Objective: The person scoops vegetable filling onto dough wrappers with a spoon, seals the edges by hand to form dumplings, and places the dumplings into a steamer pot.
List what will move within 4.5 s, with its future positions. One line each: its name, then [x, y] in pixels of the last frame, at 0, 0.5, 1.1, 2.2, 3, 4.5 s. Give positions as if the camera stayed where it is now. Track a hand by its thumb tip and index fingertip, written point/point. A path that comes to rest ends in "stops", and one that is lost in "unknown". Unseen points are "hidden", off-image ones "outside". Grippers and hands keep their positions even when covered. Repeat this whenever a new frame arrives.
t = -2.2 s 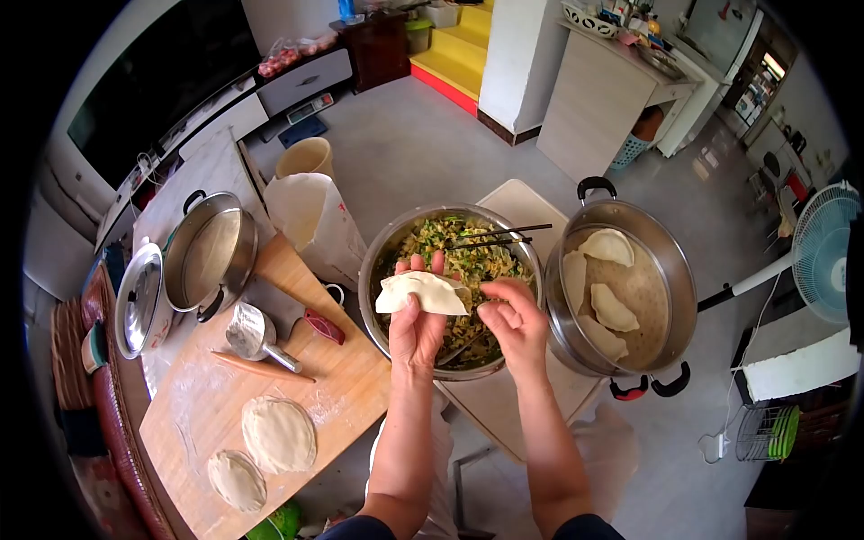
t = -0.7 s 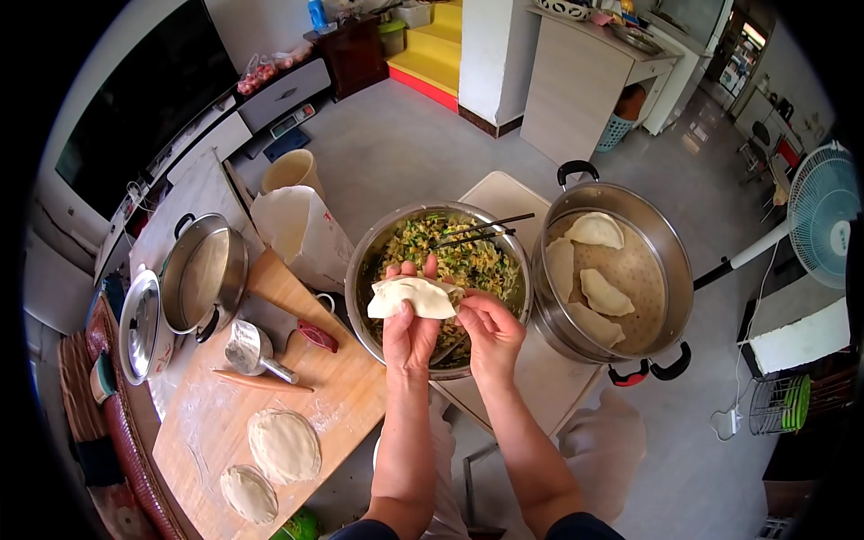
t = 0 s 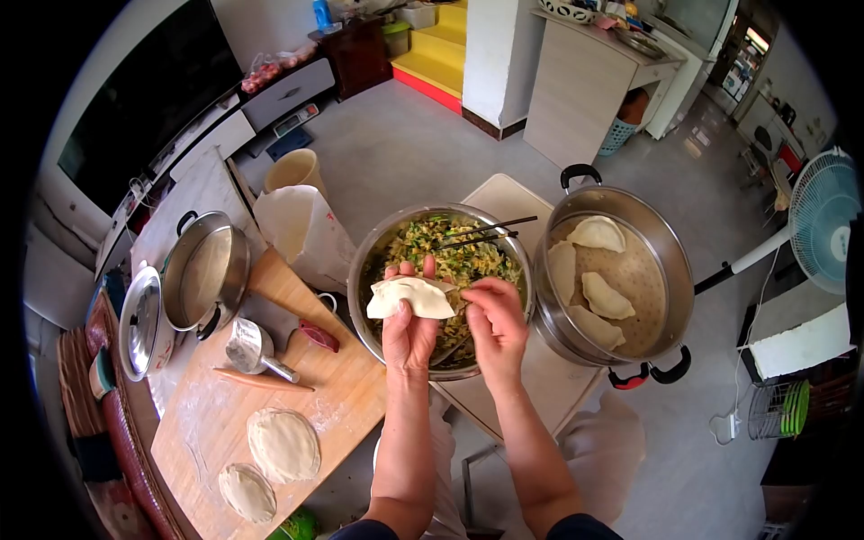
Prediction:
right hand: [474, 303]/[471, 294] [457, 320]/[462, 295] [454, 305]/[463, 290] [460, 301]/[455, 296] [460, 309]/[459, 300] [449, 309]/[469, 277]

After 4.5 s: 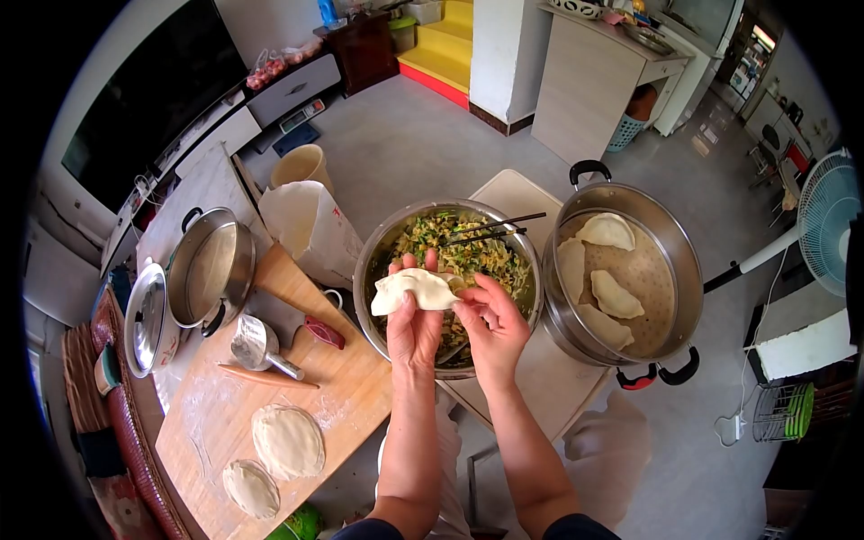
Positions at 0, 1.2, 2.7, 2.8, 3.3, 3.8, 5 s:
white crescent dumpling: [416, 290] [415, 289] [419, 293] [420, 293] [422, 296] [424, 297] [443, 296]
left hand: [407, 296]/[397, 264] [413, 298]/[399, 262] [426, 302]/[404, 265] [428, 305]/[405, 265] [430, 309]/[408, 268] [435, 311]/[415, 269] [476, 314]/[459, 274]
right hand: [457, 307]/[477, 275] [461, 300]/[461, 285] [465, 299]/[467, 291] [465, 298]/[468, 290] [468, 299]/[467, 287] [474, 300]/[473, 288] [479, 296]/[481, 281]

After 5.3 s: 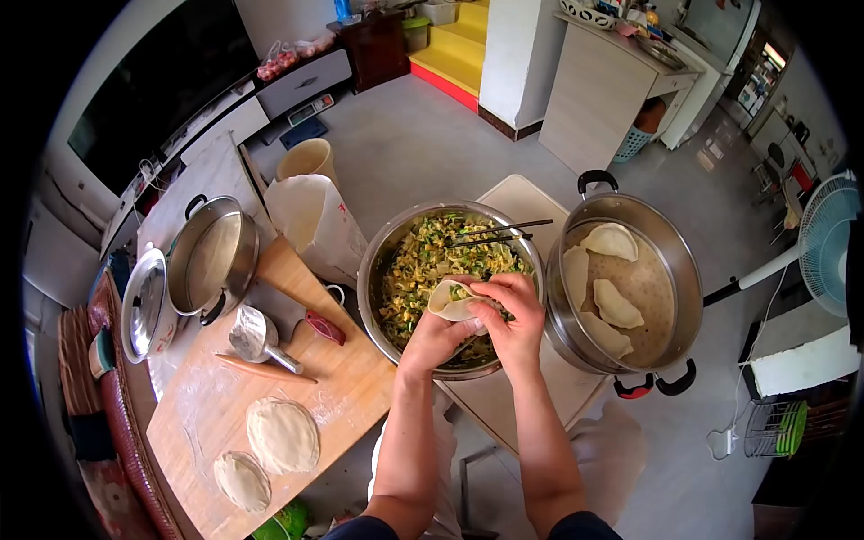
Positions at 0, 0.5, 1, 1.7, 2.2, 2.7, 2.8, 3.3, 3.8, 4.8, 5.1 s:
white crescent dumpling: [456, 300] [471, 305] [472, 308] [468, 300] [484, 318] [506, 318] [510, 316] [515, 325] stops
left hand: [487, 319]/[474, 280] [487, 320]/[481, 282] [486, 320]/[481, 285] [477, 319]/[466, 278] [445, 315]/[454, 291] [473, 310]/[475, 301] [480, 312]/[481, 301] [485, 323]/[488, 307] [486, 318]/[491, 311] [496, 317]/[496, 305] [500, 321]/[502, 310]
right hand: [472, 304]/[479, 287] [487, 298]/[494, 288] [486, 297]/[490, 287] [471, 327]/[471, 282] [492, 335]/[487, 296] [506, 334]/[509, 295] [510, 333]/[513, 293] [515, 345]/[516, 305] stops

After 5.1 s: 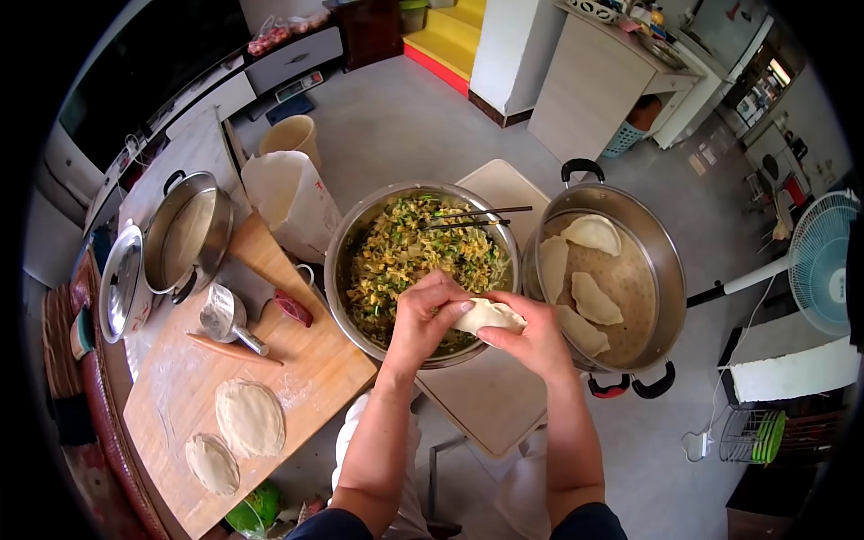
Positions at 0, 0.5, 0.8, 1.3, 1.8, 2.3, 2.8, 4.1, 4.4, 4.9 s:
white crescent dumpling: [486, 317] [490, 322] [492, 323] [493, 316] [481, 308] [485, 305] [493, 309] [487, 304] [495, 310] [494, 300]
left hand: [468, 310]/[471, 298] [481, 315]/[480, 304] [486, 317]/[487, 303] [489, 340]/[492, 290] [480, 326]/[479, 287] [483, 325]/[481, 282] [487, 329]/[488, 288] [486, 311]/[483, 277] [477, 292]/[482, 279] [485, 318]/[477, 275]
right hand: [483, 333]/[488, 296] [481, 334]/[487, 303] [480, 337]/[488, 306] [495, 333]/[496, 289] [517, 317]/[521, 292] [520, 306]/[523, 290] [504, 314]/[508, 286] [512, 296]/[509, 268] [495, 313]/[491, 289] [500, 328]/[503, 272]

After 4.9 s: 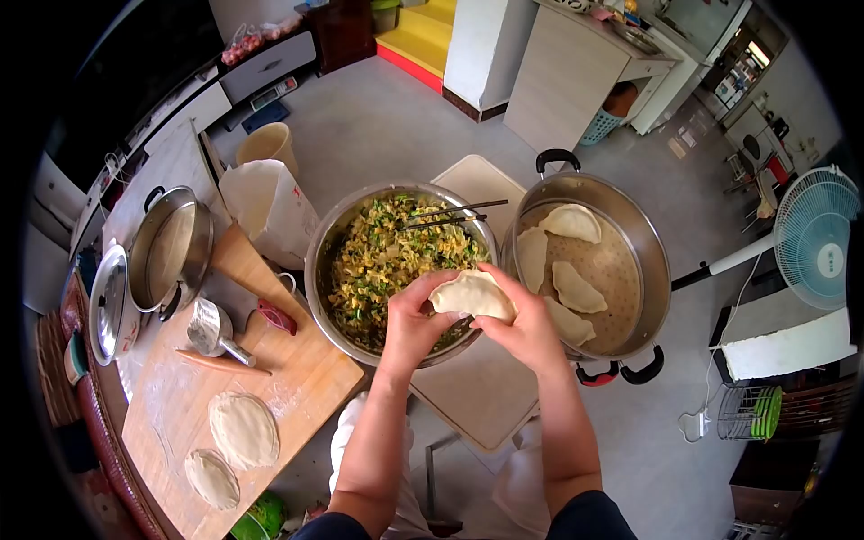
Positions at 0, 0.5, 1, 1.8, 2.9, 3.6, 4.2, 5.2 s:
white crescent dumpling: [473, 296] [478, 294] [487, 286] [484, 290] [618, 245] [623, 251] [620, 250] hidden
left hand: [465, 314]/[454, 272] [449, 298]/[450, 263] [461, 301]/[458, 262] [434, 285]/[445, 273] [391, 266]/[393, 249] stops
right hand: [481, 324]/[480, 268] [513, 284]/[477, 274] [518, 292]/[484, 266] [475, 316]/[485, 265] [615, 253]/[624, 234] [625, 256]/[632, 247] [624, 247]/[627, 244] [587, 221]/[593, 203]

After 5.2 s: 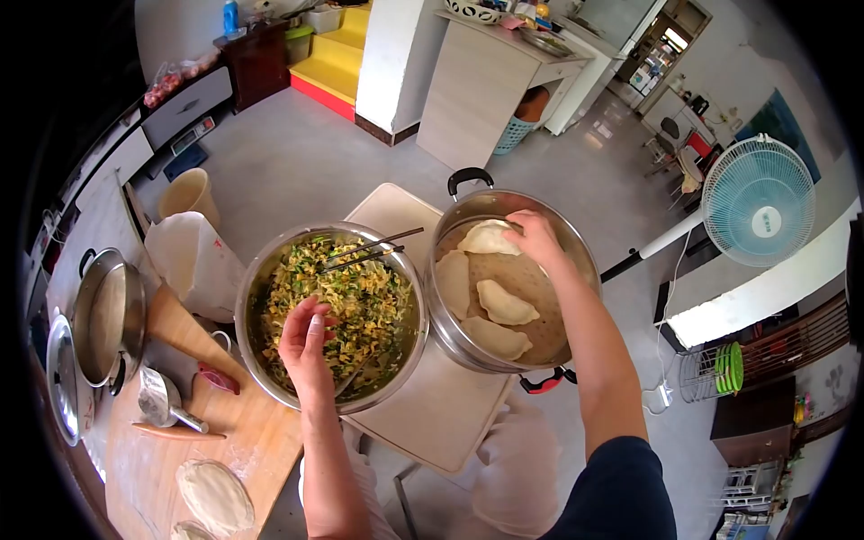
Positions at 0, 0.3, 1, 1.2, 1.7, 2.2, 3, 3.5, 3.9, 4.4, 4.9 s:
pale half-moon dumpling: [489, 238] [487, 243] [487, 239] [486, 249] [495, 215] [484, 233] [492, 233] stops
pale crescent dumpling: [505, 304] [505, 304] [505, 304] [505, 304] [505, 304] [505, 304] [505, 304] [499, 301] [509, 299] [522, 283] [535, 269]
right hand: [506, 235]/[510, 215] [495, 253]/[494, 227] [494, 247]/[490, 224] [493, 262]/[489, 236] [504, 228]/[499, 202] [488, 243]/[480, 219] [506, 299]/[507, 278] [492, 314]/[498, 291] [504, 282]/[510, 257] [519, 278]/[519, 265] [530, 270]/[533, 254]

